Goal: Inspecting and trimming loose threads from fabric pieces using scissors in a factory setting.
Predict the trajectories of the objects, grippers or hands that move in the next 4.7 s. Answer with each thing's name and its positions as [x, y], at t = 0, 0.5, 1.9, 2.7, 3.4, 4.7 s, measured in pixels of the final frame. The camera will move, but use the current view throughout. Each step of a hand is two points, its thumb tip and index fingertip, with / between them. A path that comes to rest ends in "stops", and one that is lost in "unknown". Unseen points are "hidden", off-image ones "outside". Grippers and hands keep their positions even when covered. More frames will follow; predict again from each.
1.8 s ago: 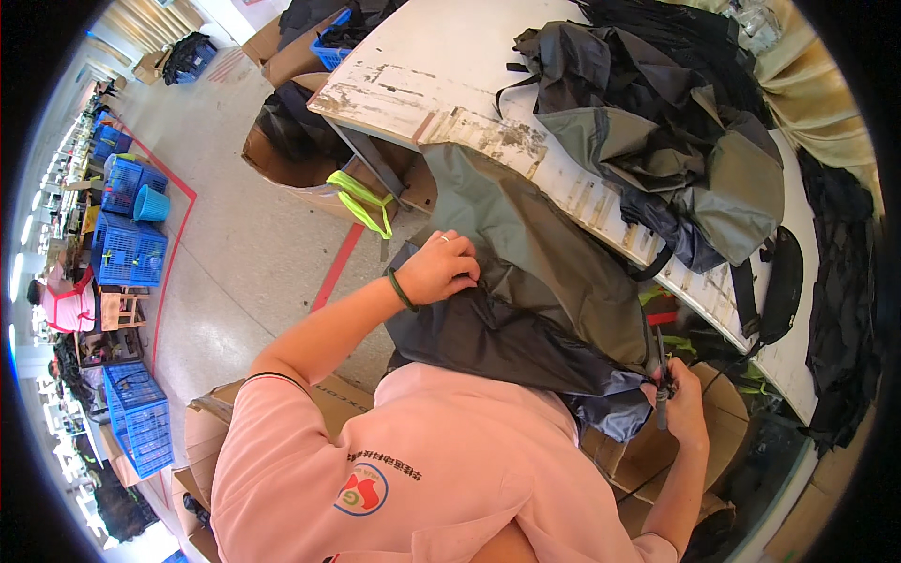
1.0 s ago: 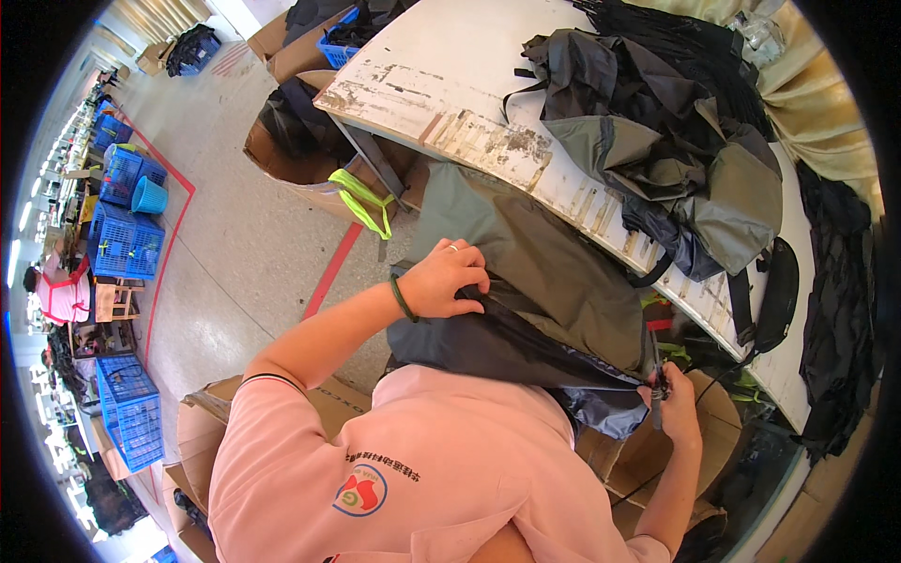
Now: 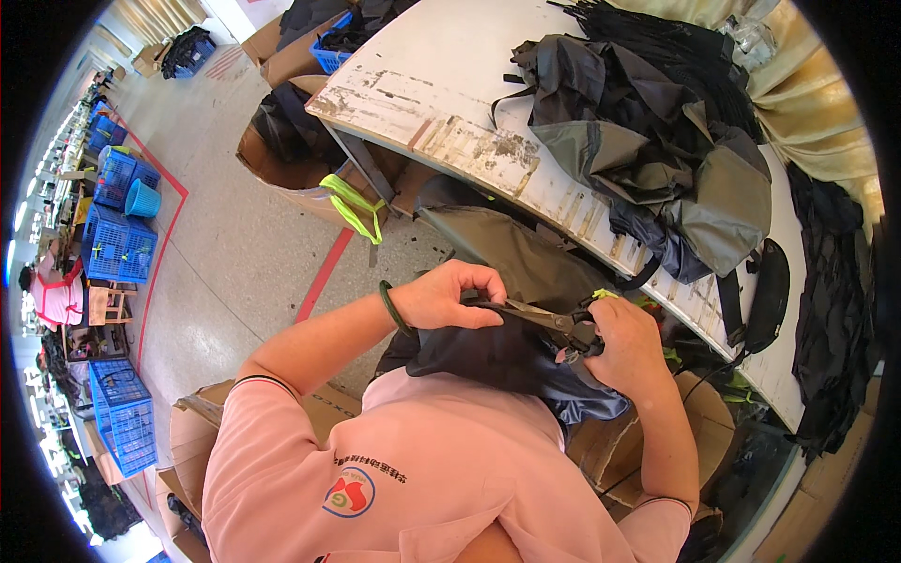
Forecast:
metal scissors: [560, 325] [560, 332] [641, 295] [781, 335] [699, 375] [634, 347]
olive and black fabric bag piece: [601, 152] [601, 152] [656, 172] outside [551, 356] [548, 265]
left hand: [497, 326]/[495, 312] [495, 326]/[494, 314] [587, 157]/[578, 135] [587, 309]/[591, 276] [483, 287]/[479, 265] [543, 368]/[571, 351]
right hand: [576, 352]/[599, 322] [567, 362]/[598, 336] [610, 318]/[641, 303] [698, 333]/[743, 308] [658, 389]/[680, 367] [608, 354]/[625, 347]

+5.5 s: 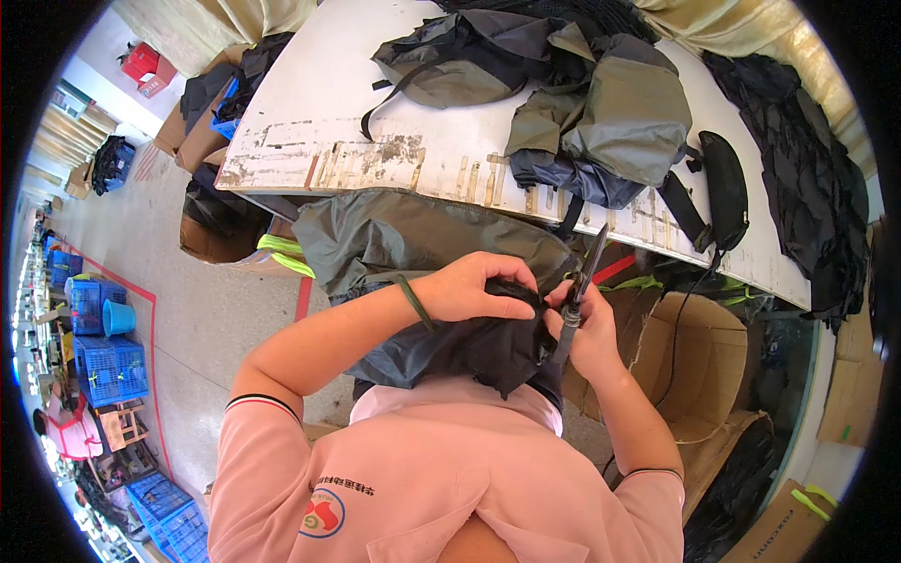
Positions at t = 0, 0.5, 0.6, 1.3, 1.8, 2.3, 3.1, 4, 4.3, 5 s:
metal scissors: [577, 290] [584, 315] [583, 319] [581, 329] [579, 329] [602, 318] [611, 333] [611, 321] [649, 259] [642, 213]
olive and black fabric bag piece: [436, 267] [428, 269] [430, 270] [432, 275] [432, 274] [436, 273] [444, 297] [416, 294] [211, 206] hidden
left hand: [525, 312]/[529, 300] [517, 310]/[526, 290] [518, 314]/[529, 295] [519, 326]/[529, 313] [520, 329]/[530, 317] [525, 333]/[534, 319] [398, 319]/[394, 305] [325, 255]/[319, 252] [107, 191]/[109, 193] [425, 122]/[434, 104]
right hand: [545, 315]/[557, 298] [598, 343]/[618, 307] [599, 349]/[615, 315] [596, 358]/[613, 334] [597, 356]/[610, 330] [584, 349]/[600, 323] [596, 351]/[611, 332] [595, 349]/[611, 331] [622, 272]/[641, 264] [615, 219]/[628, 211]

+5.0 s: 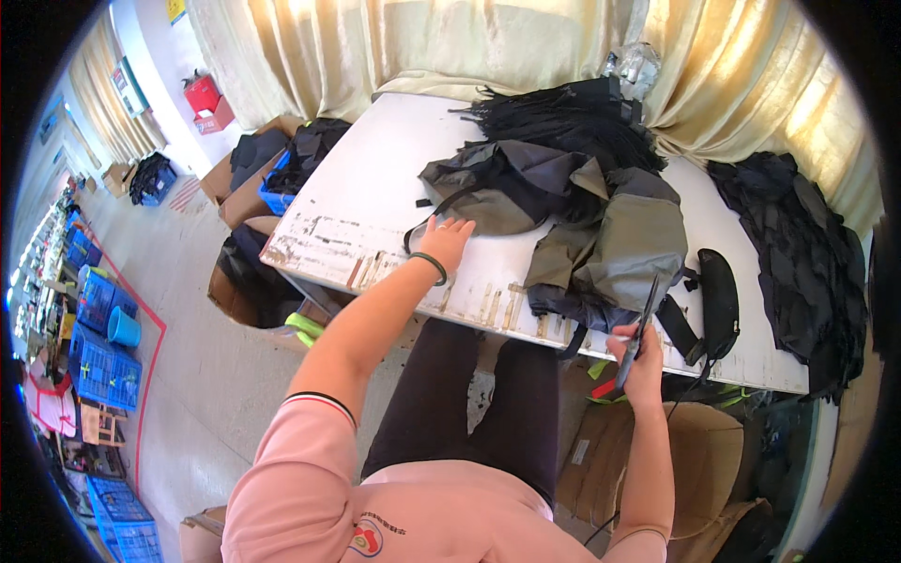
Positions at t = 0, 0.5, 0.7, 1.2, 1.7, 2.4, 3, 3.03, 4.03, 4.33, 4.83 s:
metal scissors: [636, 338] [644, 348] [622, 327] [485, 327] [836, 367] [553, 391] [562, 375] [561, 374] [585, 408] [589, 402] [490, 391]
olive and black fabric bag piece: [504, 186] [463, 180] [387, 192] [355, 254] [506, 399] [467, 412] [485, 418] [485, 418] [468, 430] [458, 427] [445, 433]
left hand: [458, 244]/[468, 228] [399, 117]/[403, 121] [312, 38]/[331, 42] [254, 70]/[303, 76] [295, 363]/[326, 304] [373, 371]/[371, 363] [434, 417]/[438, 403] [434, 416]/[436, 403] [383, 384]/[382, 367] [389, 386]/[388, 370] [410, 397]/[412, 379]
right hand: [613, 344]/[625, 336] [612, 356]/[628, 343] [576, 337]/[602, 318] [451, 332]/[483, 315] [769, 379]/[786, 357] [552, 409]/[565, 396] [566, 399]/[571, 379] [566, 399]/[570, 378] [569, 436]/[574, 416] [571, 430]/[578, 409] [500, 425]/[514, 383]

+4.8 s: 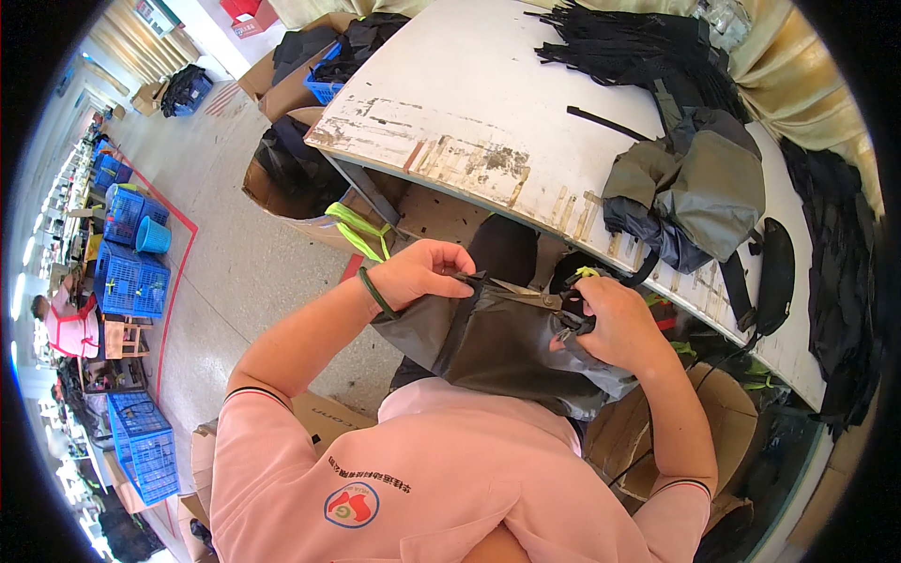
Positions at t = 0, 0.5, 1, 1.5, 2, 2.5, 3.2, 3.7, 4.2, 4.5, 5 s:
metal scissors: [555, 304] [558, 304] [552, 301] [556, 310] [564, 311] [554, 321] [634, 326] [628, 328] [617, 376] [599, 378] [630, 383]
olive and black fabric bag piece: [500, 345] [504, 344] [504, 348] [503, 352] [502, 351] [506, 358] [518, 345] [518, 321] [533, 300] [530, 302] [539, 306]
left hand: [465, 298]/[470, 277] [476, 300]/[479, 281] [486, 305]/[488, 289] [490, 306]/[490, 295] [486, 312]/[488, 296] [494, 326]/[497, 311] [450, 286]/[453, 276] [427, 230]/[429, 223] [464, 287]/[473, 266] [489, 361]/[500, 346] [444, 330]/[452, 309]
right hand: [559, 345]/[582, 300] [566, 344]/[586, 302] [558, 339]/[584, 303] [559, 344]/[585, 308] [569, 346]/[595, 313] [560, 361]/[588, 322] [623, 353]/[634, 337] [612, 352]/[622, 334] [606, 393]/[614, 370] [596, 393]/[604, 373] [612, 391]/[624, 379]

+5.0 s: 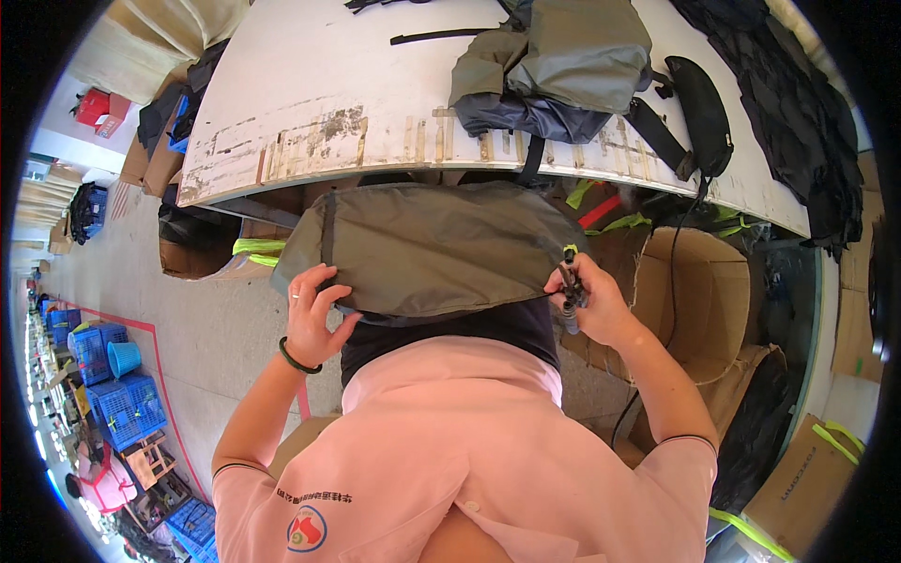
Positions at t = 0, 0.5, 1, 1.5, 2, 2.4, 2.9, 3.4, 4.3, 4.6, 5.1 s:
metal scissors: [570, 286] [582, 261] [608, 238] [596, 236] [580, 236] [579, 232] [412, 282] [418, 256] [429, 263] [451, 269] [466, 267]
olive and black fabric bag piece: [429, 249] [429, 252] [420, 255] [416, 260] [418, 256] [421, 258] [399, 286] [390, 290] [388, 295] stops
left hand: [355, 315]/[347, 292] [374, 314]/[376, 286] [311, 280]/[315, 288] [313, 276]/[330, 291] [328, 279]/[320, 251] [364, 309]/[367, 308] [377, 286]/[391, 291] [365, 297]/[374, 294] [381, 314]/[390, 289] [384, 314]/[392, 294] [376, 318]/[383, 299]
right hand: [554, 302]/[561, 284] [549, 303]/[555, 277] [594, 258]/[597, 238] [593, 251]/[591, 233] [586, 258]/[575, 234] [581, 250]/[574, 229] [435, 288]/[402, 274] [410, 297]/[413, 272] [458, 296]/[451, 236] [482, 291]/[479, 240] [503, 282]/[494, 244]

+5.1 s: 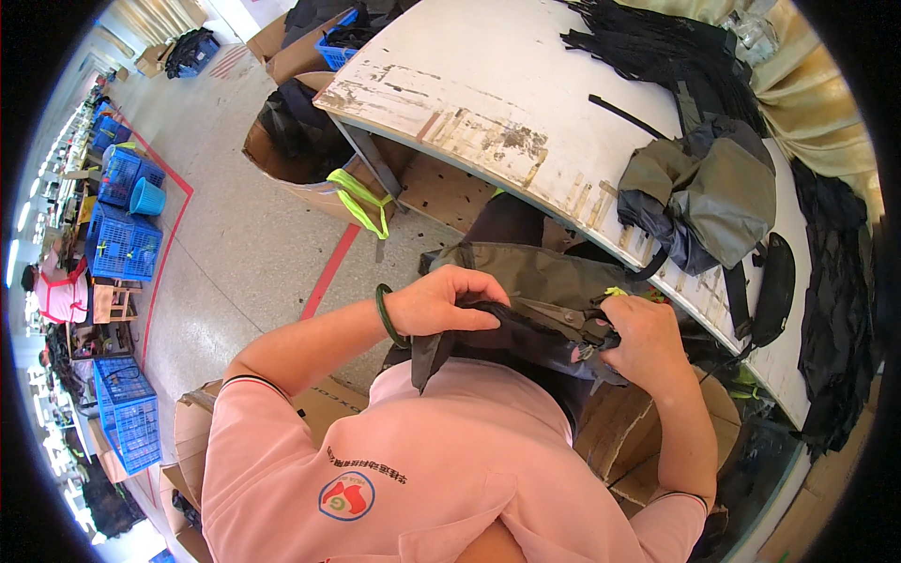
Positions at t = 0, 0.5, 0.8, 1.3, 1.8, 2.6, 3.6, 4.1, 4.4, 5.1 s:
metal scissors: [580, 327] [723, 272] [760, 262] [776, 239] hidden [618, 320] [657, 358] [679, 351] [673, 338] [548, 301]
olive and black fabric bag piece: [510, 312] [338, 94] [351, 67] hidden hidden hidden hidden hidden hidden hidden
olive and black fabric bag piece: [711, 193] [711, 193] [711, 193] [716, 196] [773, 225] [517, 317] [527, 342] [538, 346] [523, 342] [492, 344]
left hand: [493, 328]/[506, 315] [182, 21]/[179, 21] [367, 42]/[360, 16] [629, 207]/[636, 187] [479, 17]/outside [471, 265]/[482, 248] [427, 235]/[423, 218] [435, 262]/[436, 245] [456, 283]/[457, 263] [477, 294]/[468, 270]
right hand: [599, 353]/[614, 322] [696, 279]/[721, 278] [741, 262]/[762, 275] [758, 231]/[763, 241] [854, 344]/[860, 342] [611, 343]/[624, 330] [631, 388]/[643, 371] [652, 370]/[668, 354] [648, 358]/[672, 342] [550, 344]/[577, 303]

